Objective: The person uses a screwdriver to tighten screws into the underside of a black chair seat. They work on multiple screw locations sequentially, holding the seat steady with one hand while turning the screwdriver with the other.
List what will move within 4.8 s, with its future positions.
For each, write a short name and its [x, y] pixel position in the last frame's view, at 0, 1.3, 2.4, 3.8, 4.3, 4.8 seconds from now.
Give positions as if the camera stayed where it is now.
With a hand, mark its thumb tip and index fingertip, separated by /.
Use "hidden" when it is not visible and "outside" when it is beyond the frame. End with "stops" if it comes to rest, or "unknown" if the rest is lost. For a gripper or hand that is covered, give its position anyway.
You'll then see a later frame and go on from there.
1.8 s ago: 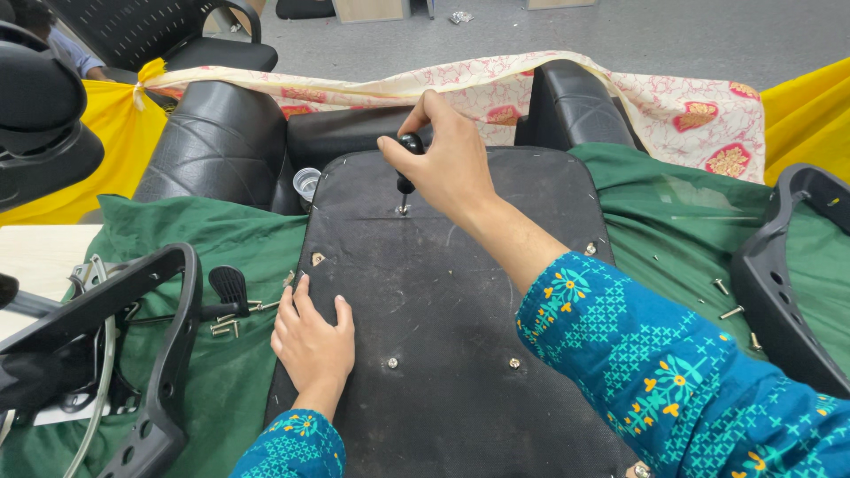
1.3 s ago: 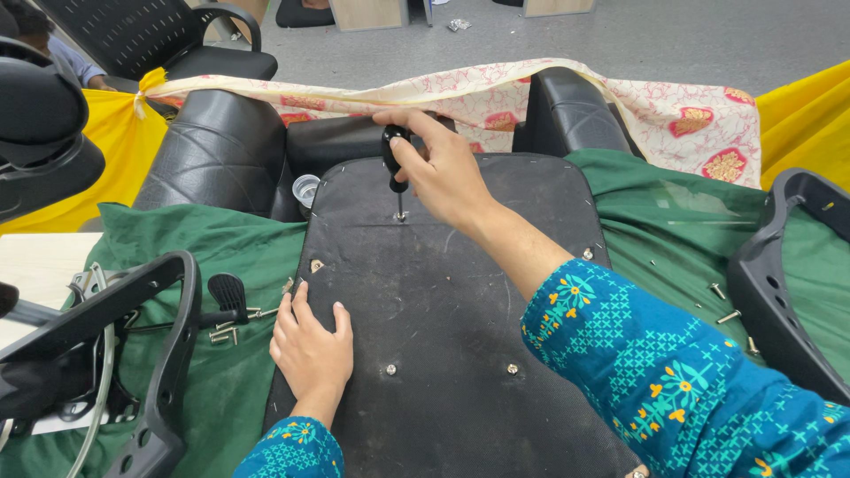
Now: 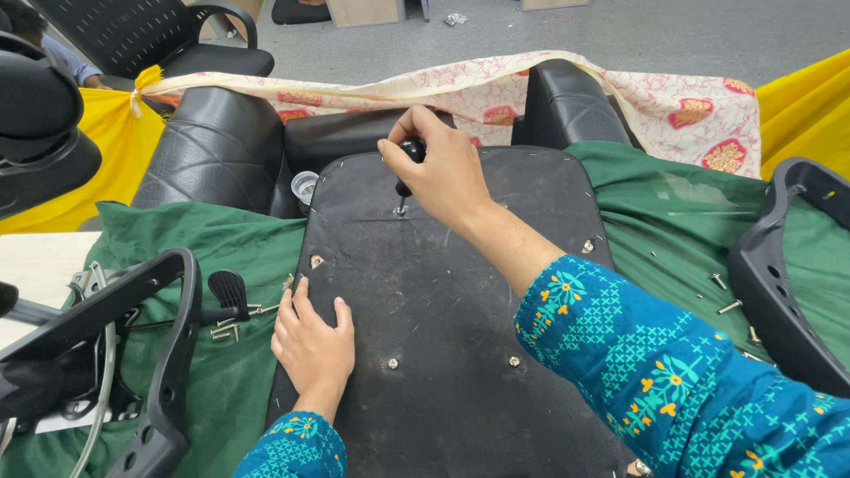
right hand: [384, 146]/[400, 147] [392, 139]/[389, 120] [380, 144]/[392, 126] [391, 152]/[411, 136] [389, 138]/[389, 122] [383, 128]/[404, 136]

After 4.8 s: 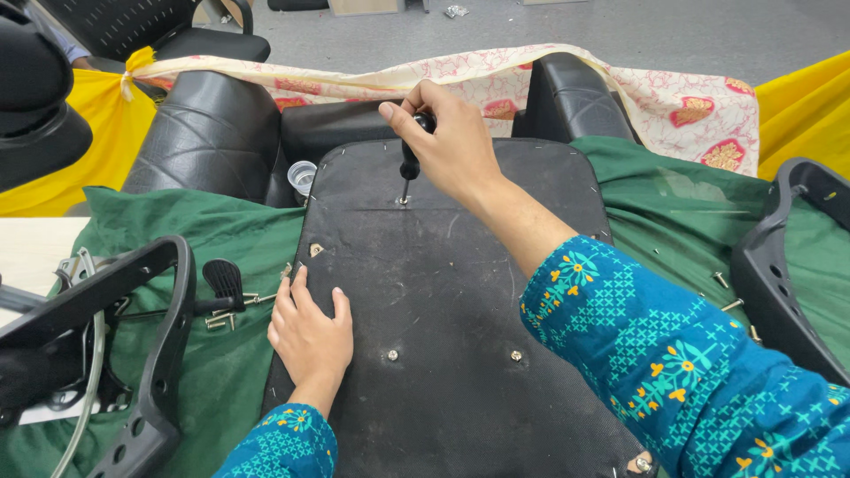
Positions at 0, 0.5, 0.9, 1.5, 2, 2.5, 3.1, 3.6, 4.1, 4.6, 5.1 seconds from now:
black-handled screwdriver: [410, 159] [406, 167] [457, 195] [506, 233] [502, 237] [497, 242] [496, 247] [507, 251] stops
left hand: [336, 292]/[298, 270] [335, 291]/[298, 269] [356, 286]/[350, 241] [392, 206]/[387, 198] [406, 215]/[395, 189] [399, 198]/[390, 201] [397, 204]/[388, 199] [400, 199]/[395, 200] stops
right hand: [387, 113]/[408, 122] [374, 141]/[412, 127] [473, 178]/[468, 168] [531, 257]/[513, 241] [509, 257]/[506, 259] [504, 261]/[501, 261] [508, 277]/[503, 268] [498, 282]/[510, 283] stops

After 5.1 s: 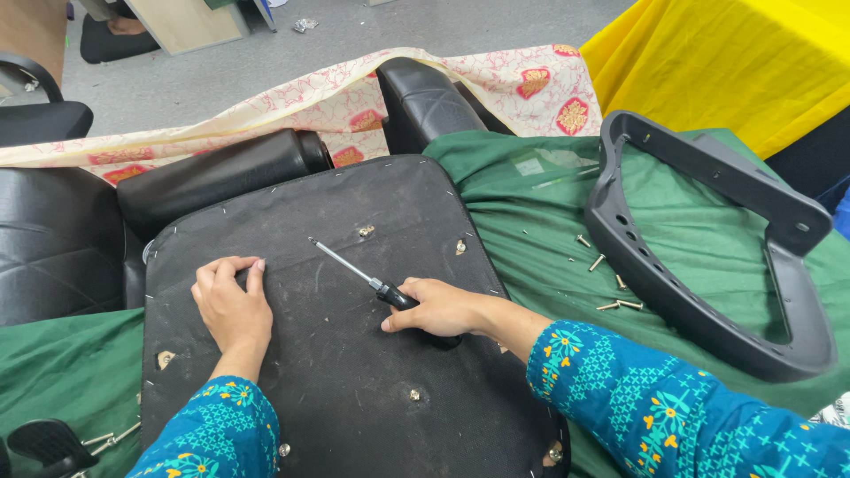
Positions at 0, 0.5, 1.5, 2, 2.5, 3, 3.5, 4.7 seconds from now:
black-handled screwdriver: [386, 292] [388, 289] [594, 240] [606, 266] [604, 265] [566, 227] [413, 277] [241, 340]
left hand: [260, 263]/[255, 265] [275, 278]/[250, 258] [286, 304]/[259, 283] [290, 325]/[261, 304] [305, 343]/[262, 319] [303, 369]/[269, 343] [296, 402]/[263, 374] [163, 331]/[155, 324]
right hand: [384, 327]/[403, 326] [383, 324]/[406, 320] [584, 270]/[597, 265] [601, 294]/[611, 288] [606, 289]/[610, 283] [560, 254]/[566, 247] [399, 318]/[414, 306] [216, 374]/[244, 370]

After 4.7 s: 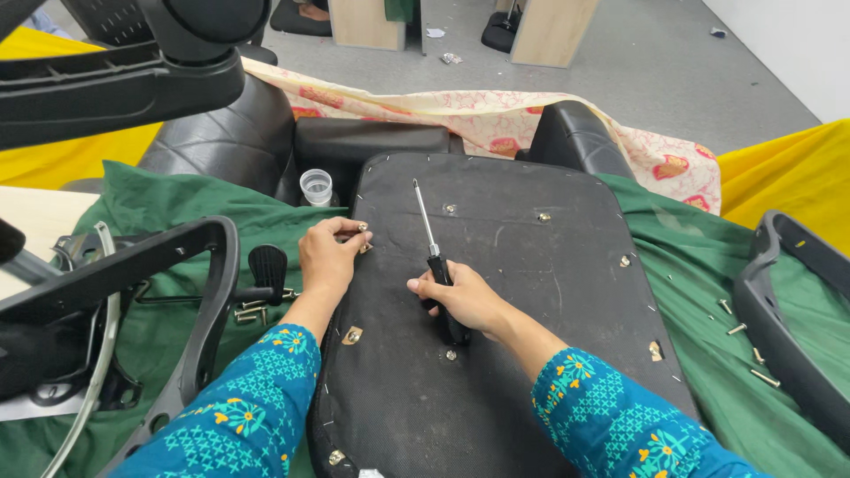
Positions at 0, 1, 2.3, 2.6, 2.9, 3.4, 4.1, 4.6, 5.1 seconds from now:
black-handled screwdriver: [437, 263] [423, 263] [427, 264] [415, 266] [411, 267] stops
small silver screw: [363, 227] [373, 235] [371, 238] [364, 243] [360, 241] stops
right hand: [410, 281]/[424, 290] [399, 285]/[421, 293] [403, 288]/[424, 295] [395, 293]/[416, 298] stops

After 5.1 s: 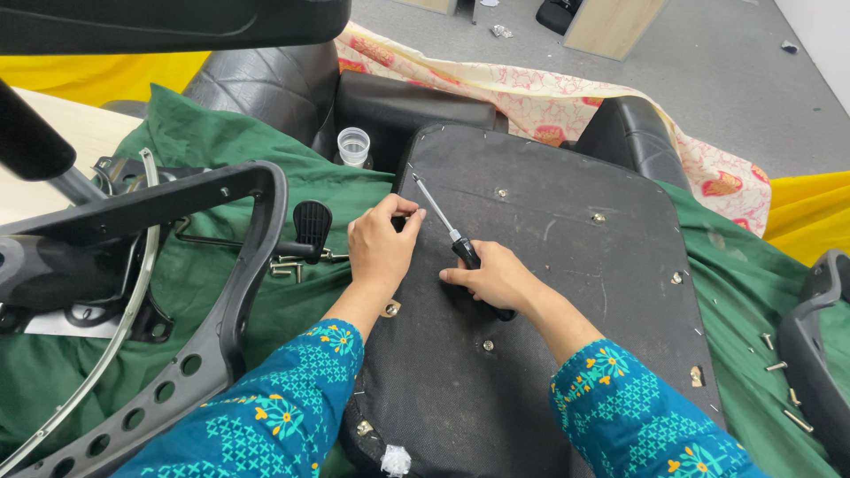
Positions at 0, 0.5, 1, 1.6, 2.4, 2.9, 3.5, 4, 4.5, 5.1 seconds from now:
black-handled screwdriver: [462, 246] [461, 246] [461, 249] [462, 247] [461, 247] [464, 246] [463, 248] [464, 248] [464, 247] [484, 156]
left hand: [421, 211]/[413, 214] [416, 215]/[418, 209] [424, 212]/[414, 215] [412, 215]/[421, 209] [422, 215]/[415, 211] [417, 216]/[413, 198] [419, 220]/[405, 192] [420, 222]/[408, 193] [419, 217]/[406, 189] [425, 216]/[415, 210]
right hand: [442, 276]/[466, 280] [441, 276]/[466, 278] [442, 279]/[466, 281] [443, 277]/[466, 278] [444, 276]/[467, 279] [444, 276]/[465, 278] [443, 276]/[466, 279] [443, 276]/[466, 279] [443, 275]/[463, 276] [491, 163]/[508, 120]

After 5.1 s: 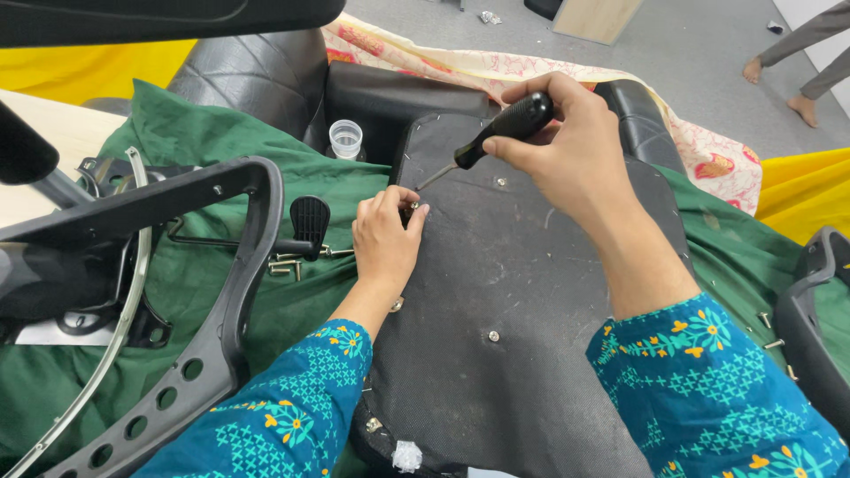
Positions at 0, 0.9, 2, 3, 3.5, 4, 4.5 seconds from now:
black-handled screwdriver: [483, 143] [461, 141] [450, 139] [433, 136] [415, 142] [424, 141] [429, 136]
right hand: [491, 150]/[507, 104] [455, 129]/[480, 87] [439, 125]/[465, 82] [448, 81]/[426, 41] [418, 94]/[403, 58] [441, 89]/[426, 54] [431, 85]/[423, 46]

